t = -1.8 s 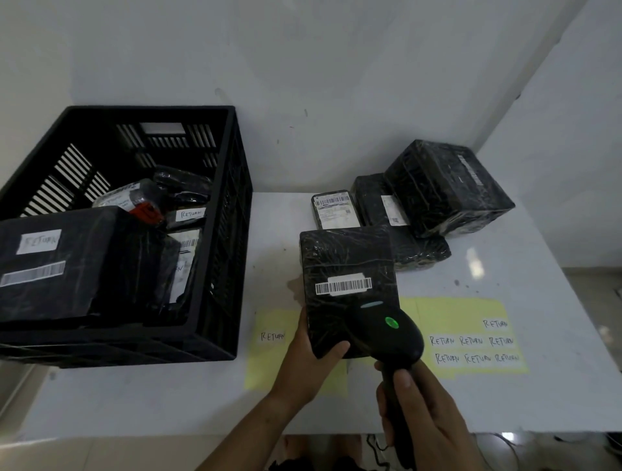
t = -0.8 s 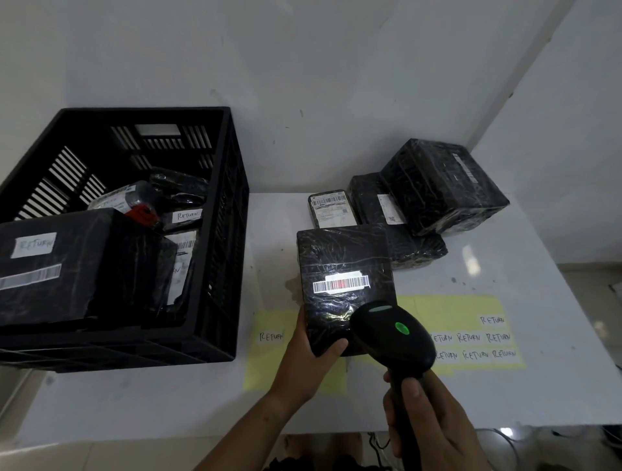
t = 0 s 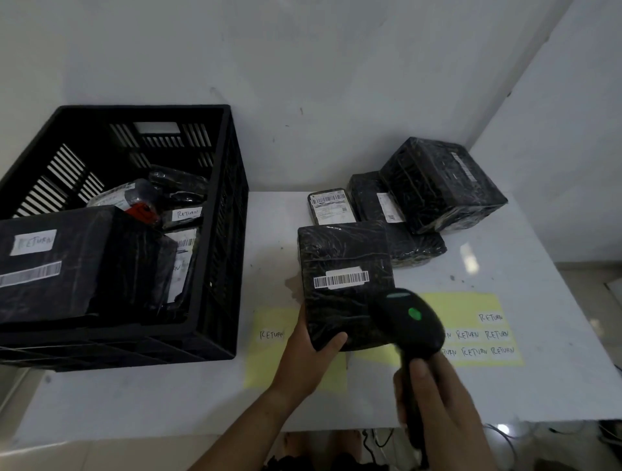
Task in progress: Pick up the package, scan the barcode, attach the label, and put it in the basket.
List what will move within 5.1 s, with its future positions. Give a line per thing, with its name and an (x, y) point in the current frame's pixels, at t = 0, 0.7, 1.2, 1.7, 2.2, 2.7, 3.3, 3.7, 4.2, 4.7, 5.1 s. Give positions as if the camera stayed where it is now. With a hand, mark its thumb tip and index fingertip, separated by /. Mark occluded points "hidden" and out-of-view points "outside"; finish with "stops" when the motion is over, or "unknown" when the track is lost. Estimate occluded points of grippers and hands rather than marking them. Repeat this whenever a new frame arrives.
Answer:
black wrapped rectangular box: (346, 283) (349, 299) stops
black handheld barcode scanner: (412, 340) (402, 299) (405, 290) stops
white RETURN label: (272, 334) (272, 334) (272, 334) (272, 334) (272, 327) (238, 329) (339, 251) (346, 253) (342, 255) stops
left hand: (347, 333)/(321, 297) (343, 344)/(322, 316) (314, 334)/(299, 318) (262, 387)/(260, 364) (258, 400)/(261, 363) (259, 381)/(263, 357) (346, 256)/(328, 258) (338, 252)/(328, 260) (330, 251)/(327, 257) (326, 252)/(315, 240) (327, 248)/(316, 243)
right hand: (404, 358)/(396, 365) (395, 326)/(402, 322) (409, 334)/(421, 325) (280, 384)/(276, 355) (266, 350)/(280, 327) (272, 350)/(249, 331) (350, 248)/(358, 244) (352, 247)/(362, 252) (351, 252)/(360, 255) (363, 256)/(381, 240) (360, 245)/(375, 237)

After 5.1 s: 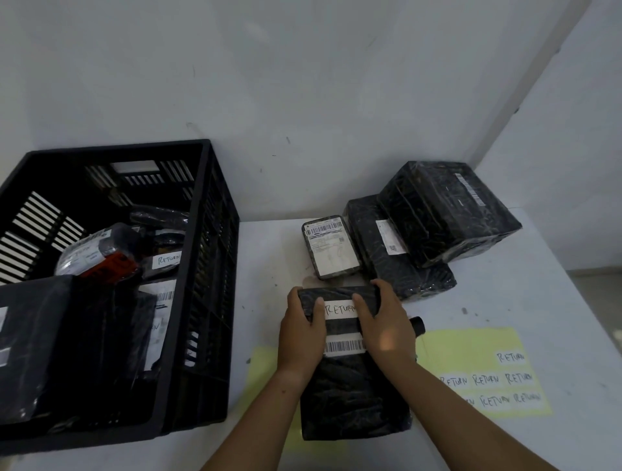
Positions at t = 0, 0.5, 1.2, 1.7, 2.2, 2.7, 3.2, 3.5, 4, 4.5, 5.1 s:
black wrapped rectangular box: (352, 355) (350, 356) (346, 357) (244, 187) (15, 132) (119, 172) (136, 182) (139, 185) (137, 192) stops
white RETURN label: (340, 310) (337, 309) (335, 309) (233, 98) (22, 68) (130, 141) (142, 151) stops
small package with white shipping label: (330, 248) (330, 248) (330, 248) (330, 248) (330, 248) (330, 248) (330, 248) (330, 248) (330, 248) (330, 248) (318, 256)
left hand: (321, 297)/(309, 288) (330, 301)/(312, 290) (325, 363)/(316, 346) (184, 220)/(177, 177) outside (87, 174)/(97, 175) (104, 184)/(115, 187) (106, 189)/(114, 190) (200, 195)/(201, 159) (316, 266)/(302, 258) (296, 274)/(294, 271)
right hand: (357, 292)/(374, 278) (344, 297)/(371, 279) (371, 356)/(378, 330) (301, 208)/(315, 163) (54, 145)/(86, 105) (153, 191)/(143, 170) (139, 193)/(158, 163) (136, 194)/(160, 170) (241, 251)/(262, 211) (344, 284)/(359, 258) (332, 267)/(345, 265)

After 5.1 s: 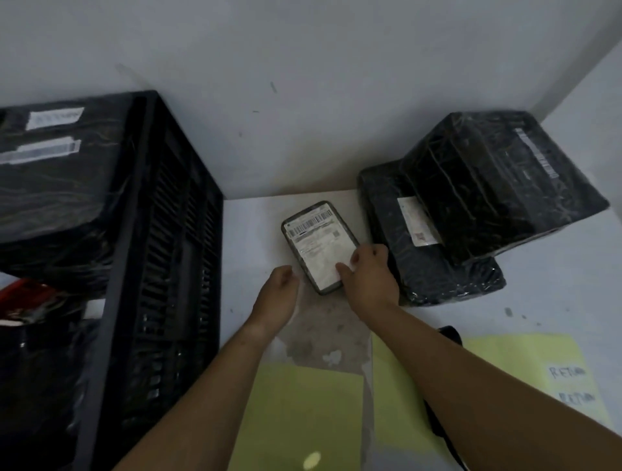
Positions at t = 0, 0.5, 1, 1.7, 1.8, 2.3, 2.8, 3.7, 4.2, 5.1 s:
black handheld barcode scanner: (447, 342) (447, 342) (429, 367) (531, 453) outside outside outside (400, 357) (384, 354) (382, 346)
small package with white shipping label: (322, 246) (328, 275) (378, 354) (343, 335) (350, 336) (362, 341) (355, 338) (317, 388) (336, 406) (339, 411)
left hand: (293, 272)/(291, 265) (320, 289)/(317, 286) (382, 406)/(365, 371) (346, 377)/(336, 347) (353, 380)/(342, 347) (367, 387)/(355, 348) (357, 383)/(348, 347) (315, 413)/(296, 392) (327, 432)/(322, 414) (439, 413)/(429, 357)
right hand: (340, 262)/(356, 258) (364, 304)/(371, 294) (422, 404)/(461, 367) outside outside outside outside (405, 407)/(405, 361) (376, 386)/(395, 343) (461, 410)/(464, 386)

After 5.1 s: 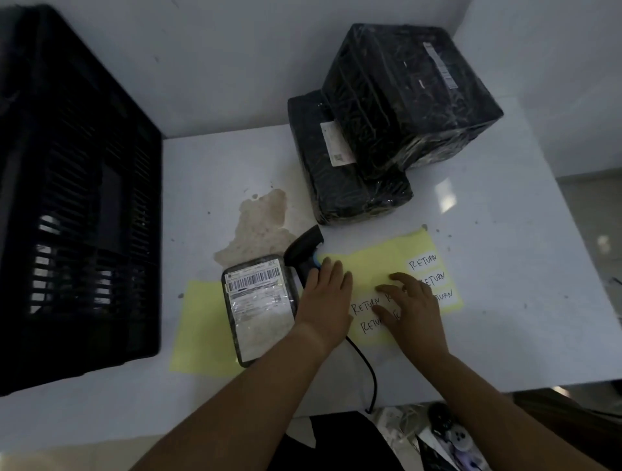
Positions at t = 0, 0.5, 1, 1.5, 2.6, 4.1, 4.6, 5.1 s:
small package with white shipping label: (260, 309) (260, 309) (260, 309) (260, 309) (260, 309) (259, 312) (236, 286) outside
white RETURN label: (365, 306) (365, 306) (365, 306) (366, 295) (157, 355) (105, 341) hidden hidden
left hand: (352, 310)/(348, 266) (362, 322)/(350, 265) (361, 321)/(349, 264) (361, 321)/(349, 264) (241, 318)/(242, 329) (254, 308)/(243, 302) (177, 281)/(198, 258) outside
right hand: (376, 310)/(381, 291) (384, 300)/(383, 296) (382, 301)/(383, 293) (381, 297)/(385, 300) (272, 312)/(277, 312) (267, 299)/(285, 285) (262, 268)/(260, 243) (17, 196)/outside

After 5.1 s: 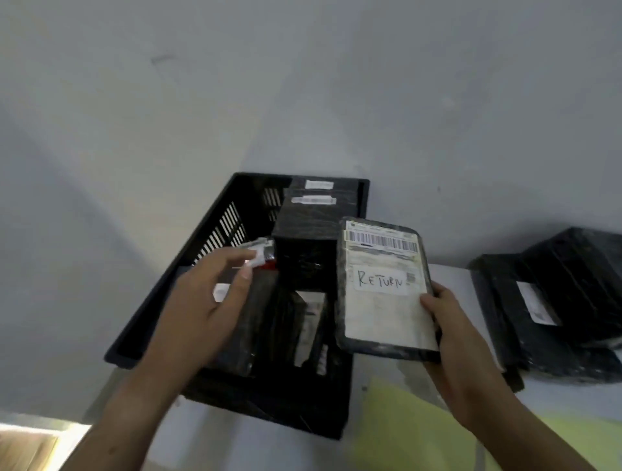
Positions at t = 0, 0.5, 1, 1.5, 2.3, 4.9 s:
small package with white shipping label: (386, 288) (234, 208) (236, 243) (227, 239) (239, 242) (239, 242)
white RETURN label: (380, 281) (216, 201) (218, 239) (208, 233) hidden hidden
large black wrapped square box: (578, 282) (578, 282) (578, 282) (578, 282) (578, 282) (426, 408)
left hand: (247, 266)/(258, 255) (198, 241)/(200, 225) (188, 229)/(198, 221) (188, 228)/(199, 220) (399, 323)/(385, 310) (395, 342)/(382, 321)
right hand: (423, 300)/(408, 284) (250, 206)/(258, 173) (238, 249)/(244, 228) (222, 252)/(238, 213) (472, 385)/(474, 331) outside/(407, 470)

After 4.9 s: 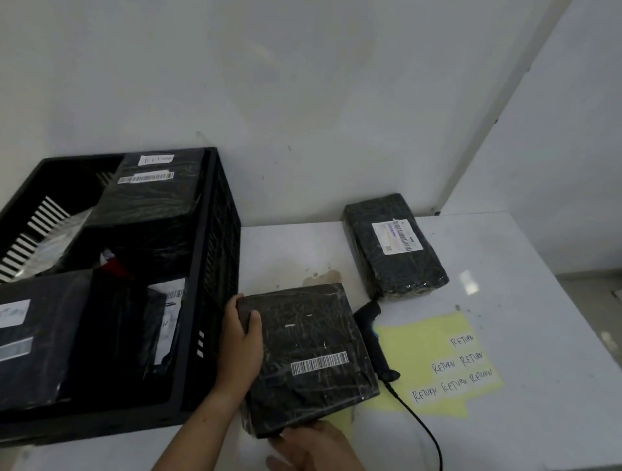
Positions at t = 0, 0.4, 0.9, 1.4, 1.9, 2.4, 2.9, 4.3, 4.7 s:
black handheld barcode scanner: (371, 335) (371, 335) (371, 335) (356, 326) (310, 380) hidden outside outside outside
large black wrapped square box: (306, 357) (306, 342) (305, 340) (305, 338) (305, 335) (297, 341) stops
left hand: (254, 309)/(243, 292) (253, 312)/(235, 296) (262, 336)/(234, 316) (263, 345)/(236, 320) (270, 335)/(249, 308) (307, 396)/(250, 331) stops
right hand: (267, 440)/(269, 425) (292, 423)/(298, 418) (383, 345)/(386, 330) (372, 359)/(376, 342) (412, 366)/(405, 388) (353, 433)/(341, 443) (351, 451)/(337, 460) (348, 465)/(333, 465) outside/(333, 462)

